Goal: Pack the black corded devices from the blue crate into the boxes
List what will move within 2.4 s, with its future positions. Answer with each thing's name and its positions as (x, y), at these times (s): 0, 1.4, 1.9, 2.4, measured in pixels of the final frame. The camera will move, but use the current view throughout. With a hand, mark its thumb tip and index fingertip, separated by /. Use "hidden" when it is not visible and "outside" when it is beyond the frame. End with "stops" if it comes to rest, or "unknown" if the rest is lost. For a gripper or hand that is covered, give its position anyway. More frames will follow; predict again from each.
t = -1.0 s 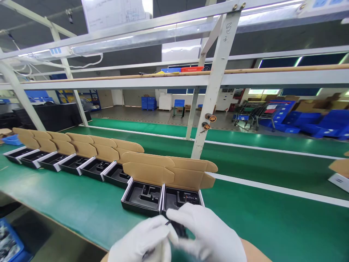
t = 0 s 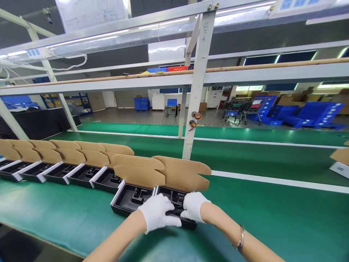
black corded device: (178, 204) (284, 178) stops
open cardboard box with black tray: (178, 195) (307, 172) stops

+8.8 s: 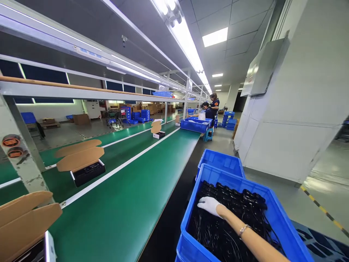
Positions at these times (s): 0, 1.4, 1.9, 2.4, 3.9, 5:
open cardboard box with black tray: (25, 237) (25, 237) (25, 237) (25, 237) (25, 237) (22, 257)
round orange sticker: hidden (30, 150) (17, 215) hidden hidden hidden
right hand: (198, 203)/(202, 208) (28, 155)/(40, 146) (2, 228)/(12, 213) outside outside outside

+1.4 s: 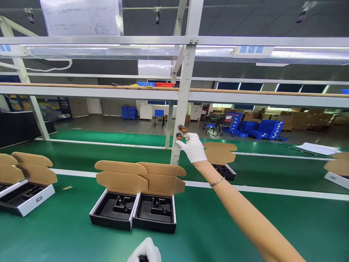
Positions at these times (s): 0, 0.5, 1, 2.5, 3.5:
black corded device: hidden (158, 235) outside (151, 210) (157, 211)
round orange sticker: (179, 137) (178, 181) hidden hidden hidden
right hand: (178, 140)/(184, 136) (173, 183)/(175, 177) outside/(169, 259) (153, 208)/(153, 205) (160, 216)/(163, 214)

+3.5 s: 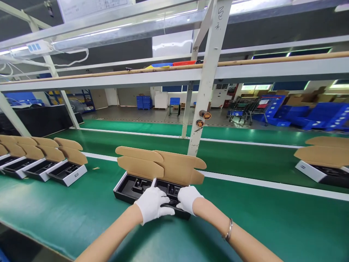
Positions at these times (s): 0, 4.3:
black corded device: (174, 198) (288, 173)
open cardboard box with black tray: (178, 188) (286, 165)
left hand: (174, 209)/(171, 203) (195, 207)/(215, 241)
right hand: (177, 202)/(181, 201) outside/(193, 258)

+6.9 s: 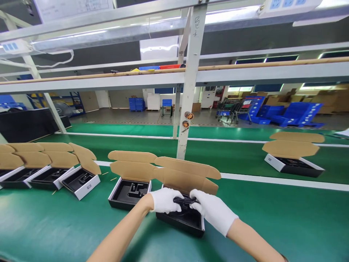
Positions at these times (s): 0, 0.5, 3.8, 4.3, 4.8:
black corded device: (185, 203) (186, 209) hidden hidden (283, 172)
black corded device: hidden hidden hidden (168, 229) outside
open cardboard box with black tray: (183, 196) (188, 198) (292, 169) stops
round orange sticker: hidden hidden (186, 125) (185, 124) outside
left hand: (180, 209)/(184, 203) (179, 218)/(180, 213) unknown
right hand: (196, 202)/(190, 197) (193, 219)/(192, 214) (187, 129)/(192, 126) (186, 129)/(188, 128) outside/(180, 260)

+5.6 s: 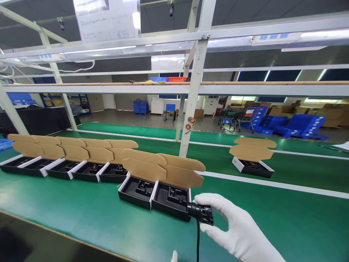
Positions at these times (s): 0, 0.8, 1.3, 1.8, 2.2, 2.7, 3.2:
black corded device: (200, 213) (189, 192) (189, 190) (184, 197) (190, 191) (185, 201) (189, 208)
open cardboard box with black tray: (174, 189) (174, 189) (174, 189) (174, 189) (174, 189) (192, 191) (204, 200)
right hand: (204, 219)/(195, 200) (195, 191)/(192, 191) (195, 195)/(192, 190) (183, 198)/(178, 191) (192, 187)/(187, 175) (187, 209)/(188, 208) (190, 218)/(189, 221)

